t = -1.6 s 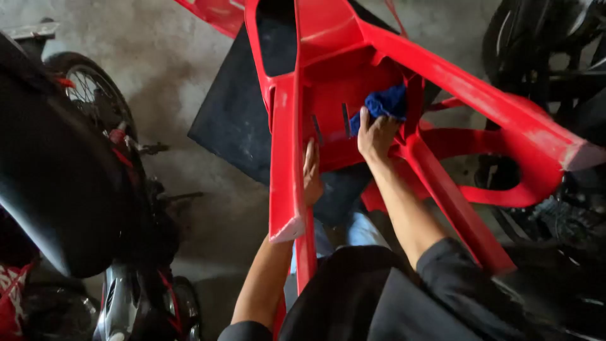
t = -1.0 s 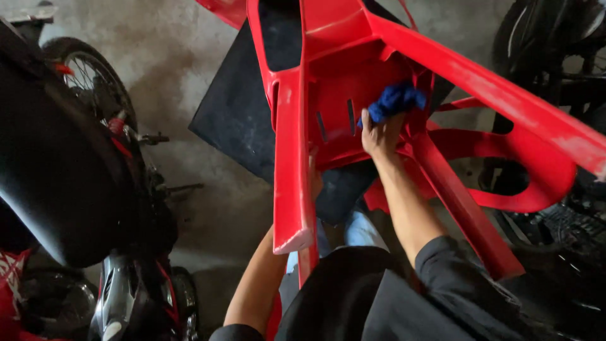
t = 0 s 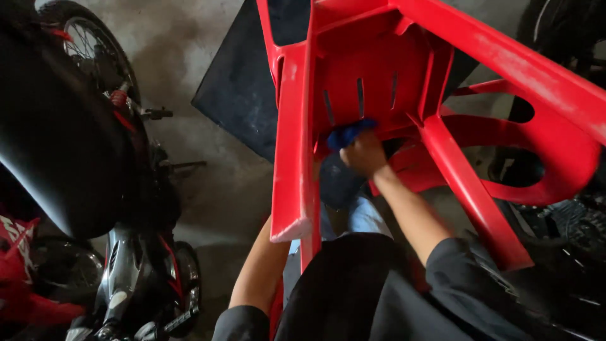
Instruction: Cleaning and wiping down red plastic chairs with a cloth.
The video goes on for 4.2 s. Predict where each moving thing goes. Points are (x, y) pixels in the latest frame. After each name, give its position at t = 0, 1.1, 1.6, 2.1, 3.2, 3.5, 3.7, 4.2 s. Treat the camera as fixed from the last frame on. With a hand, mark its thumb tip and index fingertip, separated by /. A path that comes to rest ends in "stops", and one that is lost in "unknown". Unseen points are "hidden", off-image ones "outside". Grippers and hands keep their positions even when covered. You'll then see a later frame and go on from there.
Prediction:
blue cloth: (348, 134) (392, 127) (407, 154) (311, 223) (265, 193) (201, 308) outside (295, 298)
red plastic chair: (365, 85) (372, 80) (373, 116) (362, 112) (346, 119) (185, 276) outside (242, 156)
left hand: (248, 176)/(245, 150) (322, 146)/(314, 116) (317, 202)/(311, 178) (288, 222)/(285, 205) (294, 269)/(308, 256) outside (173, 276)/(178, 279) (173, 155)/(181, 135)
right hand: (345, 155)/(350, 155) (370, 147)/(374, 136) (431, 149)/(413, 134) (310, 230)/(313, 232) (263, 184)/(265, 180) (200, 316)/(194, 285) outside (311, 313)/(309, 260)

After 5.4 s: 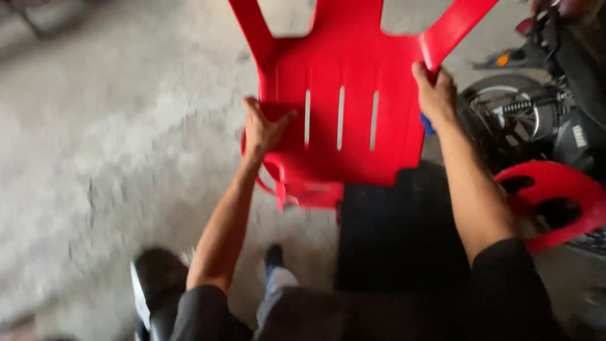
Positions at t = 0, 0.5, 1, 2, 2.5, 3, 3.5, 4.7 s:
blue cloth: (427, 124) (375, 109) (373, 110) (371, 111) (357, 93) (332, 137) (318, 152) (433, 97)
red plastic chair: (341, 104) (264, 62) outside (330, 16) (331, 10) (348, 32) stops
red plastic chair: (311, 192) (311, 192) (311, 192) (311, 192) (311, 192) (298, 168) (290, 145) (319, 83)
left hand: (292, 110)/(260, 100) (267, 77)/(233, 45) (275, 69)/(256, 36) (294, 99)/(287, 81) (281, 88)/(280, 81) (238, 125)/(237, 125) (248, 95)/(253, 92) outside
right hand: (412, 66)/(419, 69) (369, 52)/(380, 56) (369, 47)/(380, 54) (368, 89)/(375, 91) (351, 95)/(362, 88) (345, 125)/(344, 132) (336, 141)/(331, 153) (533, 38)/(495, 54)

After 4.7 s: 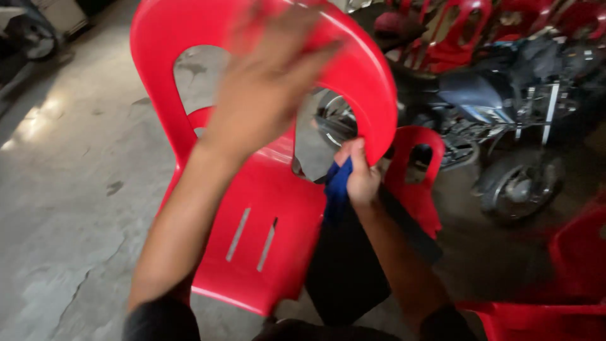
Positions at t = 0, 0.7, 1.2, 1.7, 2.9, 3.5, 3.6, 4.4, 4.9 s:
blue cloth: (337, 188) (376, 114) (373, 143) (334, 176) (367, 153) (399, 152) (385, 130) (332, 121) (333, 117)
red plastic chair: (260, 213) (341, 179) (332, 168) (346, 156) (375, 134) (361, 146) (365, 143) (370, 139) (371, 137)
left hand: (297, 81)/(337, 44) (300, 196)/(283, 176) (292, 196)/(271, 183) (316, 191)/(299, 167) (406, 148)/(396, 130) (333, 169)/(329, 161) (349, 164)/(345, 157) (335, 163)/(335, 160) (333, 161)/(333, 160)
right hand: (362, 141)/(350, 152) (384, 76)/(380, 81) (371, 124)/(380, 118) (359, 201)/(347, 189) (376, 172)/(367, 170) (390, 176)/(379, 155) (379, 150)/(372, 126) (320, 150)/(312, 127) (319, 143)/(314, 116)

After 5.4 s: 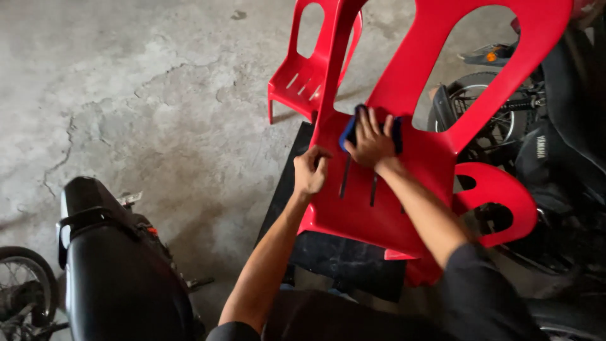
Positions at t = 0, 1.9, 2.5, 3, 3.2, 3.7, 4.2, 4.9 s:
blue cloth: (373, 129) (394, 193) (385, 181) (445, 202) (374, 198) (331, 160) (345, 128) (332, 193)
red plastic chair: (383, 170) (377, 160) (377, 160) (377, 160) (378, 155) (385, 168) (388, 171) (387, 164)
left hand: (323, 158)/(329, 157) (373, 200)/(378, 181) (392, 168)/(389, 156) (361, 212)/(368, 203) (329, 155)/(316, 134) (324, 154)/(307, 141) (322, 149)/(308, 141) (300, 143)/(291, 131)
right hand: (345, 146)/(356, 119) (413, 184)/(391, 181) (401, 207)/(399, 190) (383, 226)/(388, 200) (362, 217)/(368, 190) (343, 201)/(353, 174) (338, 139)/(345, 121) (326, 221)/(321, 195)

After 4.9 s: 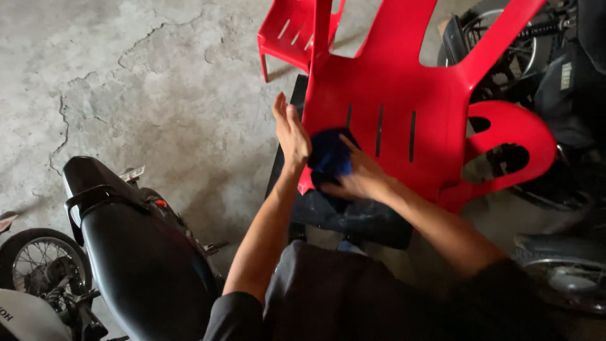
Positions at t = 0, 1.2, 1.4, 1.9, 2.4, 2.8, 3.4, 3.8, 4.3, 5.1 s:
blue cloth: (331, 156) (411, 71) (401, 72) (452, 152) (425, 82) (441, 145) (441, 162) (427, 124) (470, 145) (507, 157)
red plastic chair: (386, 118) (407, 109) (424, 112) (426, 117) (412, 132) (486, 112) (532, 113) (526, 118) (485, 107) (432, 102)
left hand: (290, 107)/(280, 95) (397, 146)/(385, 125) (403, 139)/(392, 122) (402, 132)/(392, 125) (406, 162)/(397, 155) (434, 158)/(417, 145) (455, 171)/(436, 160) (455, 163)/(431, 149) (410, 139)/(399, 123) (493, 145)/(475, 128)
right hand: (327, 186)/(320, 160) (381, 96)/(400, 81) (391, 98)/(390, 74) (431, 169)/(449, 161) (401, 108)/(409, 81) (452, 167)/(428, 141) (459, 187)/(436, 174) (431, 154)/(424, 146) (458, 176)/(451, 152) (498, 136)/(499, 124)

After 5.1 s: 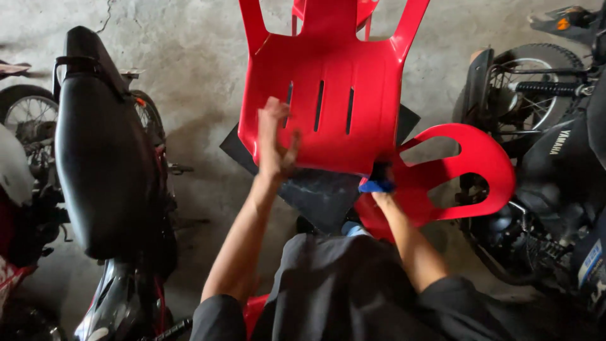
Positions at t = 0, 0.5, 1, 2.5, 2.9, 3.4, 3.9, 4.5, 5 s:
blue cloth: (377, 182) (365, 107) (330, 46) (369, 151) (382, 160) (342, 168) (362, 156) (361, 121) (337, 132)
red plastic chair: (322, 99) (306, 42) (271, 31) hidden hidden hidden (279, 10) (291, 19) (288, 16)
left hand: (292, 129)/(287, 111) (333, 92)/(333, 55) (298, 64)/(296, 26) unknown
right hand: (374, 158)/(384, 150) (348, 150)/(357, 134) (300, 84)/(306, 47) (357, 156)/(359, 155) (374, 166)/(371, 149) (360, 159)/(346, 161) (368, 156)/(359, 145) (356, 112)/(367, 88) (359, 114)/(352, 104)

